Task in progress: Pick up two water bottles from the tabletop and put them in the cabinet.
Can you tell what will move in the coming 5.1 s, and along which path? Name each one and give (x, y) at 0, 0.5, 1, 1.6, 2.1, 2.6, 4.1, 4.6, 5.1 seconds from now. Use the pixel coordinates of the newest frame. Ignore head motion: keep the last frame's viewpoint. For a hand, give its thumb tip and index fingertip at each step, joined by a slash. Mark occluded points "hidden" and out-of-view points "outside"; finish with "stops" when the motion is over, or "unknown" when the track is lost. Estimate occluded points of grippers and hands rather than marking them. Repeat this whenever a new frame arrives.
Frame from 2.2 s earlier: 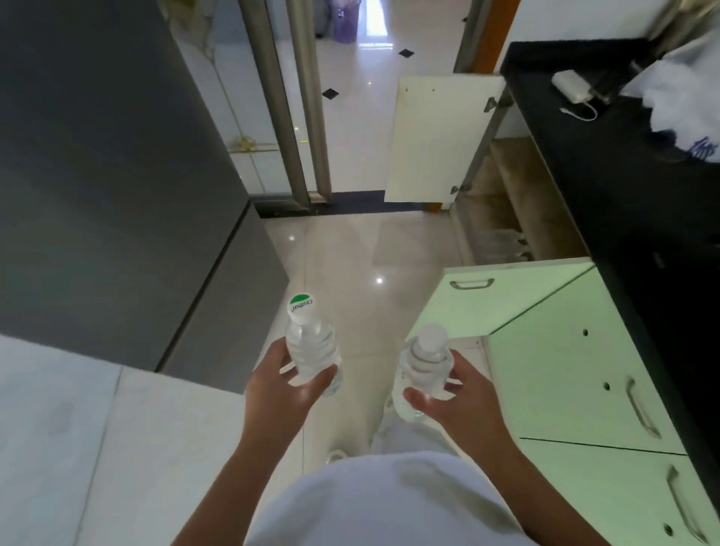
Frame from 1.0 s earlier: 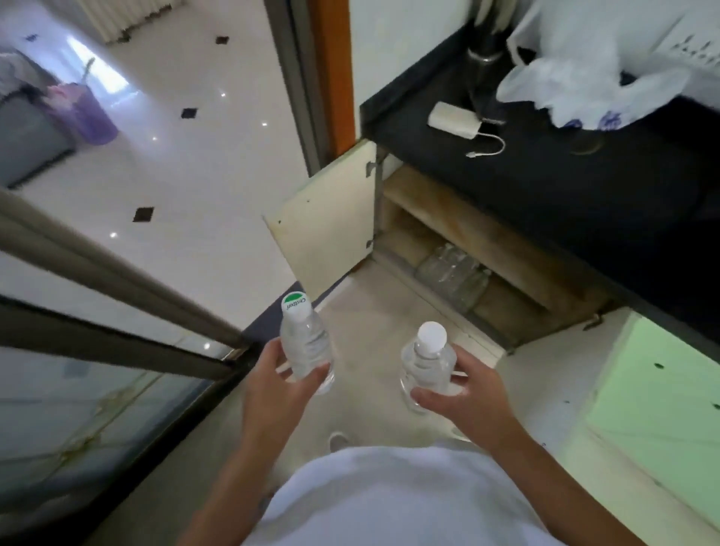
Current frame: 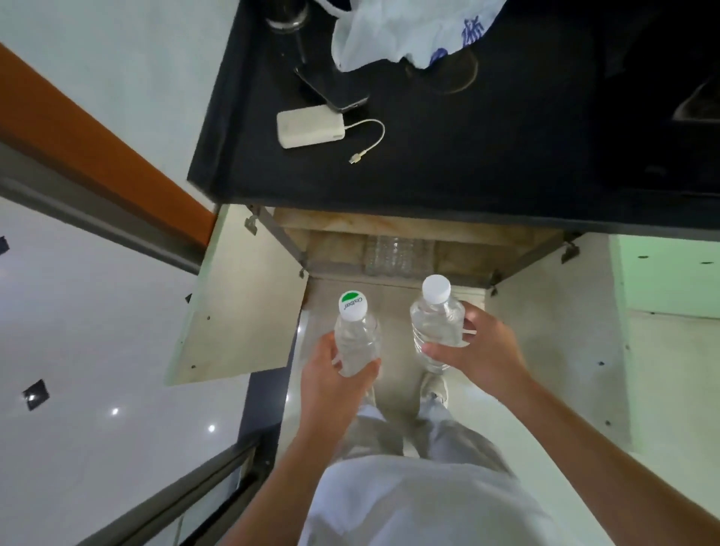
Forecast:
clear water bottle with green-logo cap: (358, 338) (379, 302) (391, 294) (404, 286) (399, 277) (404, 276) (426, 258) stops
clear water bottle with white cap: (436, 324) (427, 300) (423, 288) (429, 281) (442, 269) (440, 266) (439, 258) stops
left hand: (380, 360)/(353, 339) (391, 326)/(377, 312) (396, 308)/(388, 291) (406, 296)/(402, 285) (404, 271)/(400, 274) (409, 274)/(406, 271) (426, 277)/(432, 246) (420, 274)/(425, 246) (421, 273)/(423, 250)
right hand: (419, 348)/(438, 313) (416, 312)/(428, 299) (415, 296)/(424, 283) (421, 284)/(427, 275) (438, 261)/(442, 263) (436, 268)/(440, 264) (434, 268)/(443, 257) stops

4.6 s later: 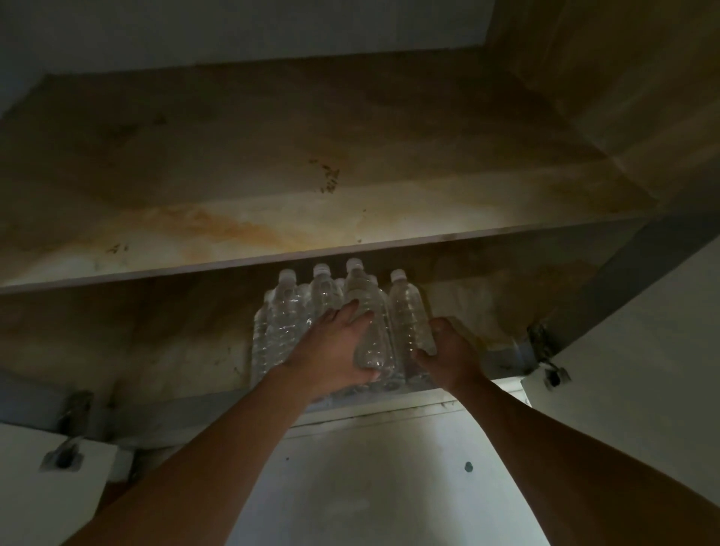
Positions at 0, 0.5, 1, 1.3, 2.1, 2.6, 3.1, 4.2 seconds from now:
left hand: (380, 374)/(373, 306) (382, 370)/(372, 314) (264, 484)/(245, 480) unknown
right hand: (409, 351)/(422, 329) (414, 357)/(425, 329) (558, 510)/(551, 427) unknown

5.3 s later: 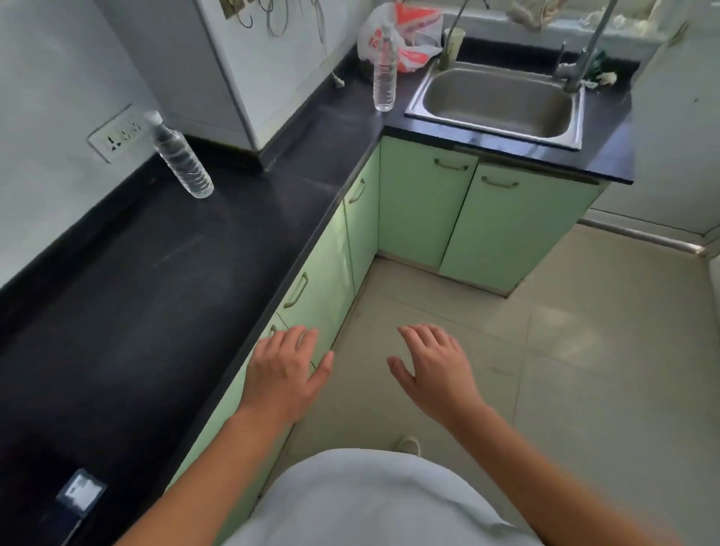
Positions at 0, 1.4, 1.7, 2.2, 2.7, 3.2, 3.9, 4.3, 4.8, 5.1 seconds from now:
clear ribbed water bottle with white cap: (385, 72) (385, 72) (385, 72) (384, 77) (332, 136) (271, 170) (276, 163) (302, 155) (305, 171) (308, 247)
clear ribbed water bottle with white cap: (182, 159) (182, 159) (182, 159) (182, 159) (182, 159) (182, 159) (179, 156) (207, 175) (274, 217) (324, 320)
left hand: (326, 353)/(309, 339) (359, 116)/(345, 123) (364, 103)/(351, 109) (350, 115)/(334, 121) (296, 162)/(277, 168) (216, 191)/(200, 198) (197, 160)/(174, 161) (224, 176)/(202, 179) (295, 213)/(272, 223) (339, 297)/(331, 328)
right hand: (393, 356)/(406, 336) (397, 94)/(401, 89) (392, 69)/(403, 66) (379, 74)/(385, 69) (337, 135)/(327, 124) (271, 175)/(261, 156) (272, 170)/(264, 149) (302, 160)/(294, 143) (318, 170)/(298, 162) (333, 245)/(303, 237)

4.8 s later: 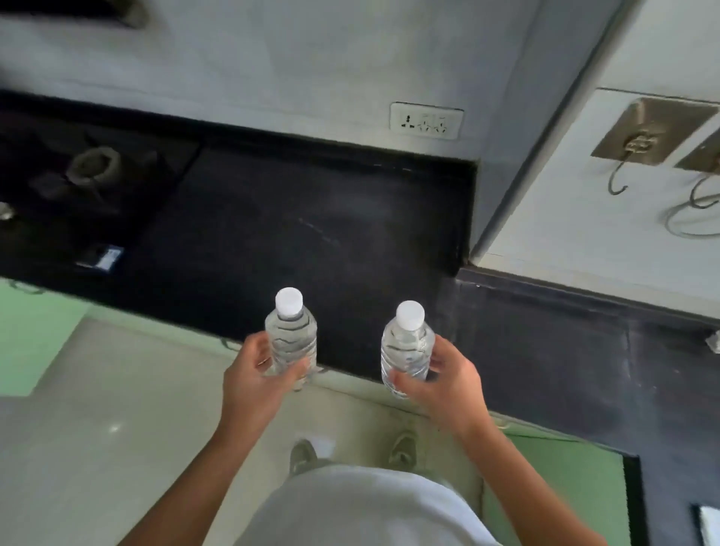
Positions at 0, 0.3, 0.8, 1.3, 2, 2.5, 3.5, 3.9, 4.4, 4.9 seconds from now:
clear ribbed water bottle with white cap: (406, 351) (244, 402) outside outside outside outside outside outside outside outside
clear ribbed water bottle with white cap: (291, 339) (115, 453) outside outside outside outside outside outside outside outside
left hand: (310, 363)/(286, 338) (150, 466)/(113, 463) outside outside outside outside outside outside outside outside
right hand: (392, 377)/(405, 341) (237, 439)/(249, 391) outside outside outside outside outside outside outside outside

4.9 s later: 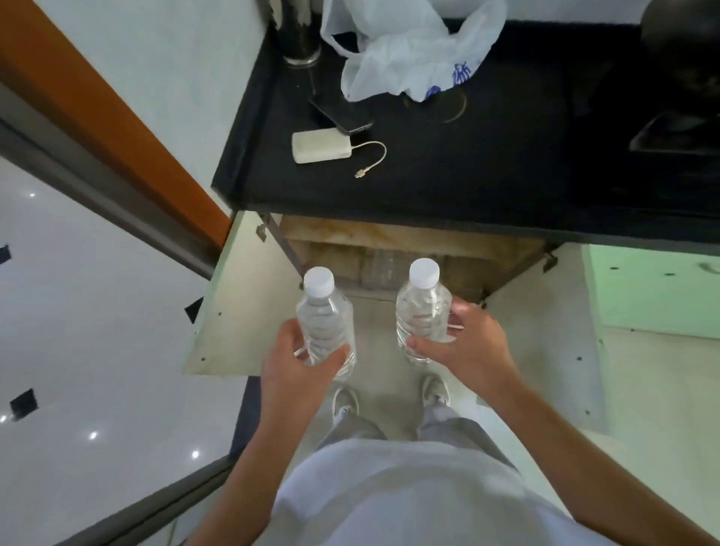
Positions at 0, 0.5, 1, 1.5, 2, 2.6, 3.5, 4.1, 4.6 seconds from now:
clear ribbed water bottle with white cap: (423, 312) (413, 351) (424, 342) (422, 318) (427, 296) (434, 294) (430, 281) (428, 274) (427, 274)
clear ribbed water bottle with white cap: (326, 322) (336, 336) (366, 336) (383, 311) (394, 285) (397, 289) (390, 288) (373, 273) (353, 263)
left hand: (347, 348)/(319, 325) (349, 364)/(328, 333) (375, 352)/(362, 335) (390, 324)/(380, 309) (398, 297)/(394, 285) (402, 294)/(399, 289) (397, 288)/(393, 285) (380, 273)/(375, 272) (361, 264)/(353, 264)
right hand: (406, 343)/(421, 315) (392, 373)/(418, 342) (410, 353)/(426, 339) (411, 325)/(424, 316) (419, 302)/(429, 291) (427, 292)/(437, 292) (429, 270)/(432, 282) (429, 277)/(435, 274) (424, 282)/(431, 277)

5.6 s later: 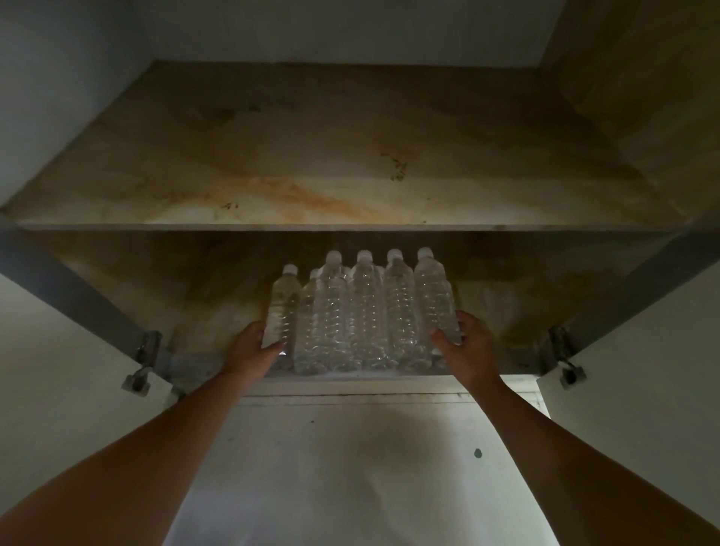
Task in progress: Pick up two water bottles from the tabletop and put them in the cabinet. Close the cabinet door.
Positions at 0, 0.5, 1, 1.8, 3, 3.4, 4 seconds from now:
left hand: (291, 350)/(277, 334) (284, 349)/(272, 335) (298, 348)/(286, 340) (364, 333)/(315, 321) unknown
right hand: (425, 328)/(442, 315) (430, 335)/(444, 317) (431, 342)/(452, 316) (584, 364)/(568, 300) unknown

